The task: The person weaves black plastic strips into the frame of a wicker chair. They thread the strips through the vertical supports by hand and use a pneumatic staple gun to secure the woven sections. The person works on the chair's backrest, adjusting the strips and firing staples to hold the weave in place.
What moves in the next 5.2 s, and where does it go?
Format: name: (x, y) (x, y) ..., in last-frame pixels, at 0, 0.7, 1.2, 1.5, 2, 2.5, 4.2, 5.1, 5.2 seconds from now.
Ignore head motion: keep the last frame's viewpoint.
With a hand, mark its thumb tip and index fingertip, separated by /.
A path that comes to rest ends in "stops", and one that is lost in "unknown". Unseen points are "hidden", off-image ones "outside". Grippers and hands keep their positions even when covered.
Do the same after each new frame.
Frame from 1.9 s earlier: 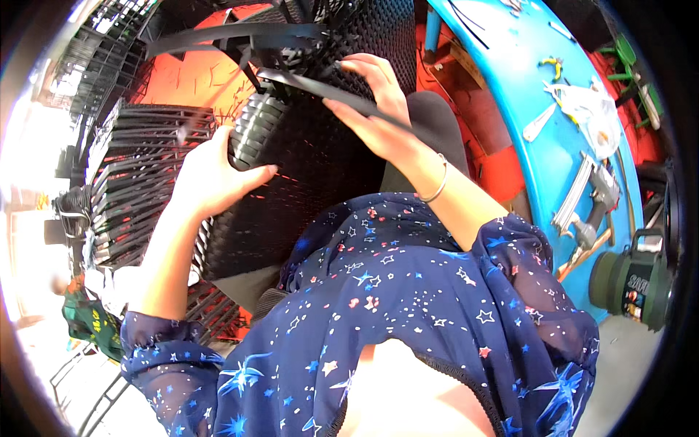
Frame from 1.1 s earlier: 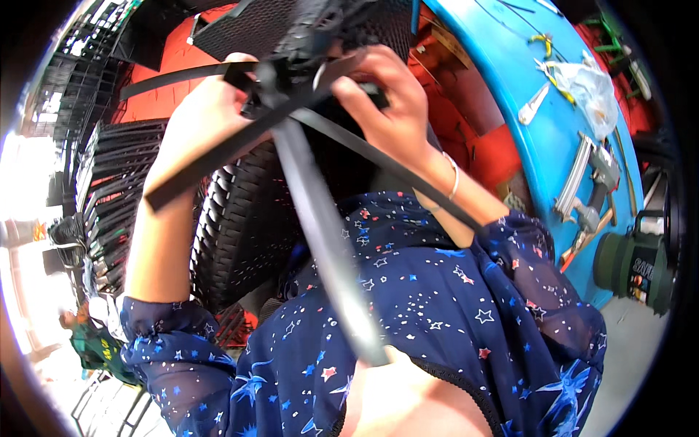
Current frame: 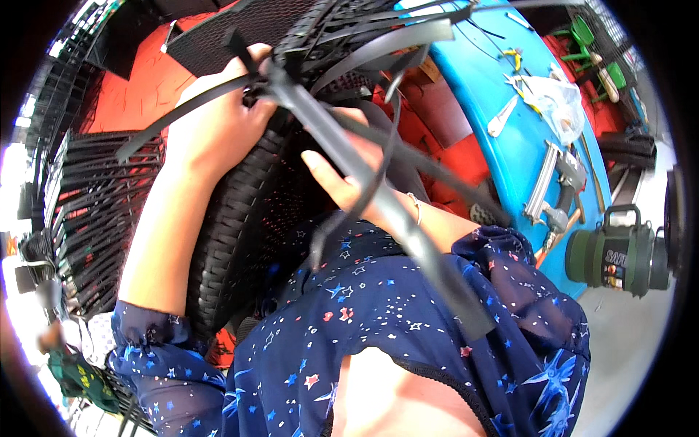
left hand: (269, 89)/(262, 54) (286, 96)/(274, 58) (291, 89)/(279, 56) (261, 60)/(282, 49) (255, 60)/(282, 48) (244, 58)/(273, 50) (248, 61)/(274, 54) (243, 72)/(266, 63) (246, 71)/(270, 63)
right hand: (309, 155)/(310, 128) (299, 131)/(298, 98) (335, 143)/(339, 129) (326, 149)/(332, 136) (317, 173)/(305, 155) (300, 157)/(277, 131) (330, 146)/(320, 121) (298, 134)/(296, 138) (299, 137)/(300, 140)

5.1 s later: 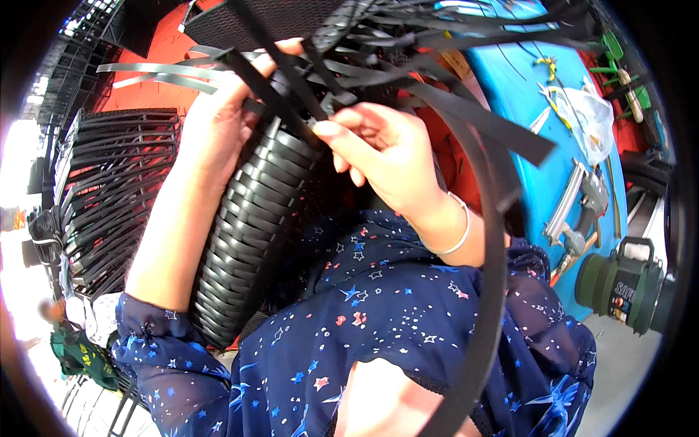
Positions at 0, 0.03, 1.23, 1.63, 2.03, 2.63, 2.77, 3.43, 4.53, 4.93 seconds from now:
black woven wicker chair panel: (286, 151) (286, 148) (293, 155) (307, 165) (316, 178) (281, 148) (284, 148) (266, 164) (293, 152) (291, 152)
left hand: (263, 59)/(289, 49) (267, 58)/(294, 49) (272, 64)/(295, 51) (265, 58)/(289, 47) (264, 66)/(303, 52) (267, 59)/(288, 51) (262, 60)/(276, 51) (91, 200)/(69, 152) (286, 111)/(262, 87) (282, 112)/(258, 91)
right hand: (321, 134)/(319, 137) (323, 138)/(323, 140) (369, 209)/(363, 183) (351, 146)/(329, 124) (329, 155)/(321, 130) (325, 139)/(320, 126) (326, 140)/(316, 127) (310, 162)/(300, 153) (345, 200)/(331, 181) (332, 220)/(305, 181)

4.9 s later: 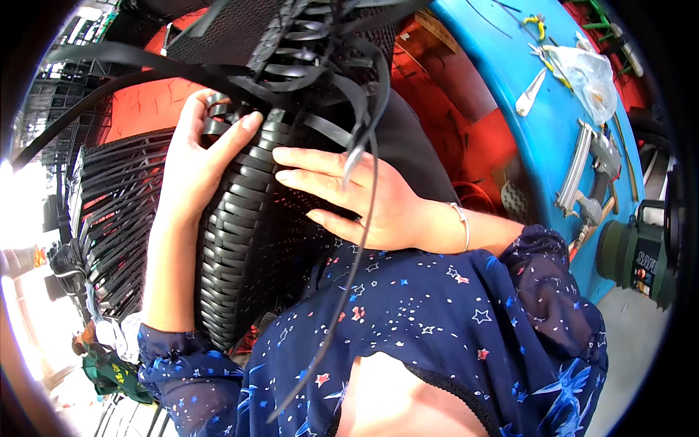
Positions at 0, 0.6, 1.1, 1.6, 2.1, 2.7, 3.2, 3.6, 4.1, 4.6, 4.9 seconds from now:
black woven wicker chair panel: (271, 153) (259, 153) (267, 154) (275, 170) (283, 172) (290, 164) (273, 165) (266, 170) (264, 168) (273, 168) (278, 159)
left hand: (255, 116)/(235, 101) (183, 110)/(116, 105) (110, 158)/(126, 132) (257, 134)/(240, 114) (255, 126)/(242, 111) (272, 135)/(253, 100) (270, 132)/(251, 94) (247, 139)/(246, 105) (234, 127)/(239, 113) (258, 132)/(247, 113) (262, 129)/(251, 99)
right hand: (323, 213)/(286, 179) (316, 191)/(280, 150) (318, 193)/(283, 151) (321, 201)/(285, 156) (325, 167)/(314, 127) (310, 142)/(329, 118) (320, 193)/(296, 167) (311, 192)/(283, 157) (303, 204)/(269, 144) (306, 201)/(271, 143) (325, 162)/(295, 98)

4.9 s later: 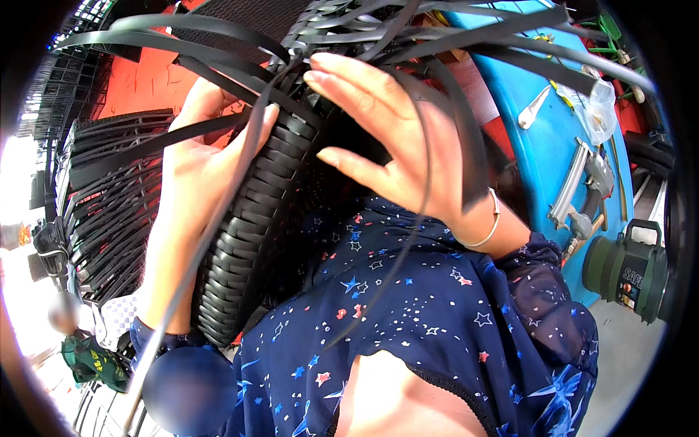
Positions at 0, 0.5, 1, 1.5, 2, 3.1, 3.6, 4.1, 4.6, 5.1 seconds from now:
black woven wicker chair panel: (286, 147) (304, 136) (301, 147) (289, 151) (290, 157) (292, 151) (290, 148) (293, 150) stops
left hand: (274, 114)/(263, 81) (265, 120)/(256, 104) (272, 118)/(263, 92) (265, 128)/(257, 91) (267, 133)/(253, 78) (274, 132)/(261, 92) (279, 126)/(263, 84) (280, 126)/(265, 87) (283, 121)/(268, 80) (288, 118)/(279, 86)
right hand: (337, 155)/(316, 85) (326, 263)/(331, 243) (342, 126)/(343, 107) (343, 140)/(314, 131) (335, 161)/(312, 141) (331, 159)/(315, 132) (330, 161)/(315, 131) (334, 168)/(316, 143) (342, 182)/(329, 132) (334, 180)/(308, 140)

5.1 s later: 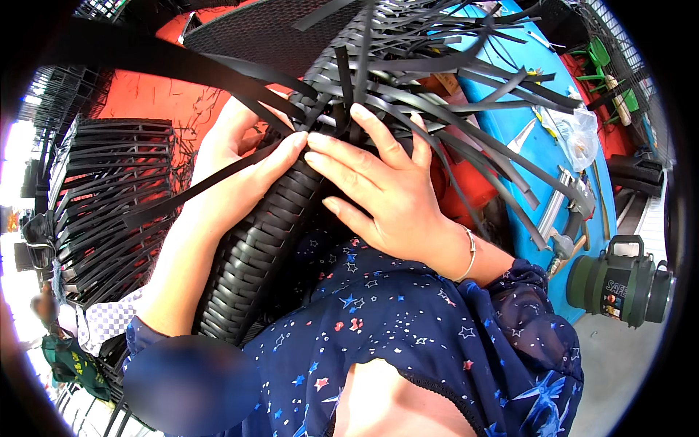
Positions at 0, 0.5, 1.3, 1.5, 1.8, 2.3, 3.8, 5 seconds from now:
black woven wicker chair panel: (300, 166) (294, 164) (291, 165) (295, 164) (298, 165) (299, 169) (315, 156) (306, 150)
gray pneumatic staple gun: (572, 204) (572, 204) (572, 204) (572, 204) (572, 204) (572, 204) (572, 204) (562, 175)
left hand: (295, 139)/(289, 108) (263, 123)/(259, 130) (288, 131)/(279, 114) (288, 135)/(281, 120) (285, 136)/(284, 103) (287, 144)/(281, 107) (306, 135)/(293, 122) (295, 125)/(285, 113)
right hand: (333, 202)/(313, 161) (334, 200)/(311, 158) (338, 191)/(310, 158) (340, 184)/(314, 155) (344, 185)/(322, 153) (348, 196)/(326, 162) (425, 227)/(432, 186) (566, 176)/(560, 181)

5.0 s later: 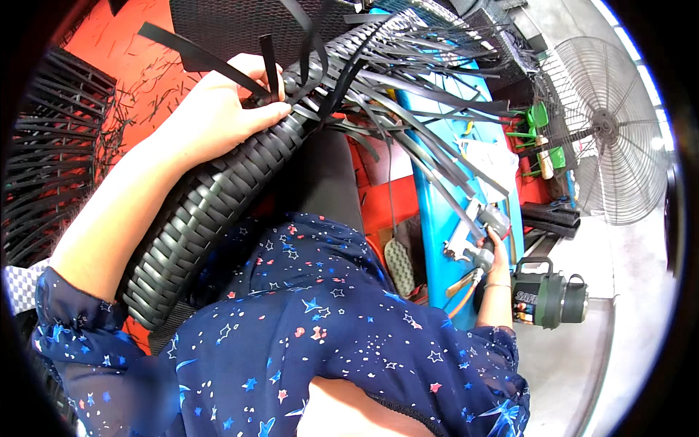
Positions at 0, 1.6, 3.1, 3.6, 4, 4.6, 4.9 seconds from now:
black woven wicker chair panel: (278, 142) (293, 159) (295, 151) (296, 149) (300, 148) (259, 135) (259, 135)
gray pneumatic staple gun: (484, 226) (402, 105) (398, 107) (398, 107) (406, 111) (553, 193) (548, 195)
left hand: (280, 113)/(271, 97) (316, 117)/(308, 98) (309, 112)/(305, 92) (316, 111)/(303, 96) (307, 110)/(304, 91) (251, 119)/(253, 74) (126, 156)/(132, 134)
right hand: (489, 226)/(482, 231) (420, 142)/(432, 138) (409, 142)/(422, 136) (409, 145)/(420, 138) (412, 142)/(423, 137) (547, 234)/(539, 177) (545, 239)/(535, 163)

